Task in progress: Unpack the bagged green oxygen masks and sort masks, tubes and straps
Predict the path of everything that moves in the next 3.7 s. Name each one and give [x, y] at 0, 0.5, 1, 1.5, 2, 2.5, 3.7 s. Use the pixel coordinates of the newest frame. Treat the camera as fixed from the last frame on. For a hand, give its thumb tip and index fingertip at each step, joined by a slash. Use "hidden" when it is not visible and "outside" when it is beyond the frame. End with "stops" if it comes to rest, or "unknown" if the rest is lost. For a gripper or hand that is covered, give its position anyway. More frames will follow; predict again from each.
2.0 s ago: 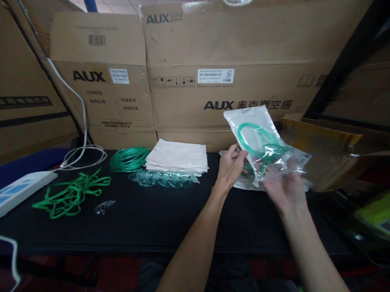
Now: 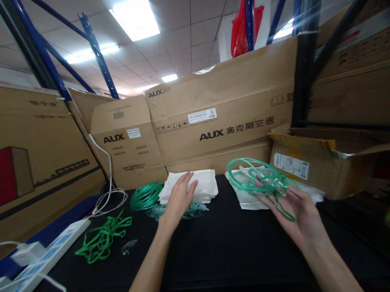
coiled green tube: [251, 175] [250, 216] [211, 258] [214, 249] [210, 253] [209, 253] [212, 255]
clear green oxygen mask: [272, 182] [281, 217] [220, 240] [225, 229] [216, 235] [217, 233] [222, 238]
green elastic strap: [283, 208] [306, 258] [242, 259] [246, 222] hidden hidden hidden
left hand: [196, 183]/[195, 175] [204, 183]/[199, 179] [208, 233]/[212, 235] [217, 241]/[219, 234] [212, 236]/[214, 233] [211, 238]/[212, 235] [215, 242]/[219, 244]
right hand: [287, 184]/[279, 172] [298, 221]/[279, 216] [229, 237]/[216, 233] [231, 220]/[231, 212] [222, 241]/[212, 227] [219, 240]/[211, 232] [224, 243]/[223, 239]

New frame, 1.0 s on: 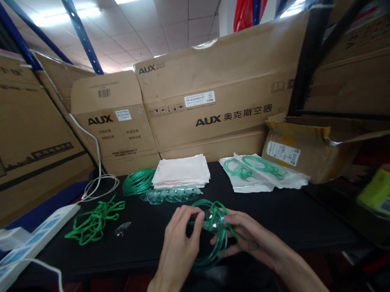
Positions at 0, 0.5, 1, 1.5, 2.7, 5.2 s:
coiled green tube: [206, 235] [210, 229] [208, 232] [209, 232] [211, 234] [133, 164]
clear green oxygen mask: [214, 220] [218, 210] [210, 216] [211, 214] [215, 218] hidden
green elastic strap: [235, 235] [238, 204] hidden hidden hidden hidden
left hand: [203, 214]/[207, 215] [211, 221]/[213, 215] [205, 217]/[208, 214] [204, 218]/[206, 215] [209, 221]/[212, 223] [118, 171]/[117, 168]
right hand: [223, 217]/[210, 214] [225, 202]/[224, 195] [215, 221]/[206, 209] [212, 220]/[205, 213] [217, 222]/[216, 219] unknown

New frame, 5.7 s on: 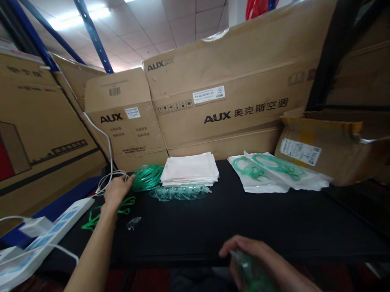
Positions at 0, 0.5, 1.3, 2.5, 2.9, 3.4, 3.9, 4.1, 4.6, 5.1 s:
clear green oxygen mask: [247, 268] [225, 209] [231, 206] [229, 210] [232, 209] [230, 211] [238, 206] [242, 205] [238, 206] [237, 209]
green elastic strap: [259, 284] [214, 218] [210, 214] [211, 218] [213, 221] [210, 222] [211, 226] [213, 228] [111, 210] [106, 213]
left hand: [136, 174]/[131, 178] [218, 206]/[220, 205] [207, 201]/[208, 208] [222, 217]/[220, 226] [219, 223]/[218, 231] [222, 220]/[218, 231] [219, 226]/[212, 235] [218, 231]/[209, 237] [115, 182]/[114, 197] [117, 197]/[108, 200]
right hand: [239, 235]/[224, 258] [224, 196]/[218, 191] [230, 195]/[226, 189] [229, 199]/[225, 192] [233, 196]/[229, 189] [228, 202]/[223, 193] [240, 192]/[238, 186] [245, 191]/[243, 187] [237, 193]/[234, 189] [234, 195]/[230, 191]

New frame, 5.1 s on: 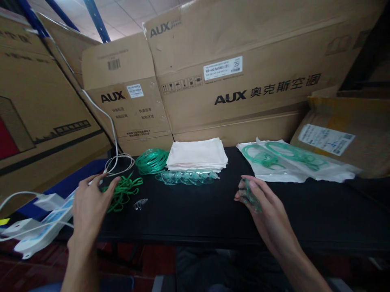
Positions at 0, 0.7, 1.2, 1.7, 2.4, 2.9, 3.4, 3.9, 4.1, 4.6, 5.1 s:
clear green oxygen mask: [250, 195] [236, 197] [234, 174] [227, 174] [221, 170] [218, 171] [215, 169] [223, 171] [224, 178] [228, 176] [231, 175]
small metal nose clip: hidden hidden [230, 169] [224, 168] [217, 165] [214, 168] [214, 167] [218, 166] [220, 168] [223, 173] [224, 173]
left hand: [123, 177]/[114, 180] [156, 200]/[154, 190] [231, 185]/[232, 166] [219, 174]/[225, 165] [216, 169]/[220, 164] [211, 169]/[219, 165] [209, 166]/[218, 165] [219, 171]/[220, 163] [219, 174]/[223, 170] [215, 164]/[219, 170] [221, 171]/[223, 174]
right hand: [249, 181]/[242, 177] [239, 186]/[233, 175] [235, 164]/[233, 156] [223, 167]/[215, 160] [223, 176]/[222, 162] [222, 178]/[219, 164] [220, 176]/[218, 166] [222, 177]/[219, 161] [222, 182]/[219, 170] [227, 180]/[227, 172] [229, 177]/[229, 166]

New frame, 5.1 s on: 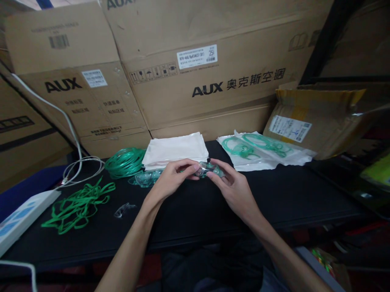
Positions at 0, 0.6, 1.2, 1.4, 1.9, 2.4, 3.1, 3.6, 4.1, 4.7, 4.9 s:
clear green oxygen mask: [210, 170] [211, 169] [210, 169] [208, 168] [211, 168] [212, 168] [207, 173] [205, 173] [201, 170] [193, 169] [194, 168]
small metal nose clip: [203, 169] [201, 169] [202, 168] [200, 167] [204, 162] [204, 161] [202, 163] [200, 168] [197, 164] [188, 164] [189, 163]
left hand: [200, 167]/[202, 170] [202, 170]/[207, 169] [203, 171]/[206, 167] [202, 169]/[204, 166] [204, 168]/[204, 171] [206, 167]/[206, 168] [204, 167]/[200, 162] [204, 175]/[204, 164] [193, 161]/[196, 157] [188, 159]/[189, 156] [189, 160]/[189, 156]
right hand: [208, 173]/[209, 161] [207, 175]/[208, 159] [205, 171]/[203, 161] [202, 169]/[199, 163] [208, 165]/[203, 158] [208, 165]/[203, 158] [207, 165]/[199, 162] [204, 168]/[198, 167] [203, 166]/[201, 164] [196, 164]/[195, 163] [194, 166]/[192, 161]

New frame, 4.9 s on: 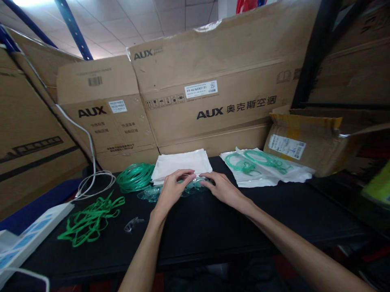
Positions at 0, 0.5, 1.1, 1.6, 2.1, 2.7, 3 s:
small metal nose clip: [196, 178] [194, 179] [164, 236] [154, 230] [149, 230] [139, 240] [139, 240]
left hand: [195, 175]/[195, 172] [194, 175]/[195, 172] [165, 231]/[169, 225] [152, 237]/[155, 229] [146, 238]/[149, 224] [134, 227]/[140, 230] [138, 230]/[134, 231]
right hand: [200, 182]/[197, 176] [198, 188]/[192, 176] [180, 213]/[175, 221] [159, 233]/[154, 227] [185, 232]/[179, 232] [187, 229]/[181, 236] [187, 230]/[182, 237]

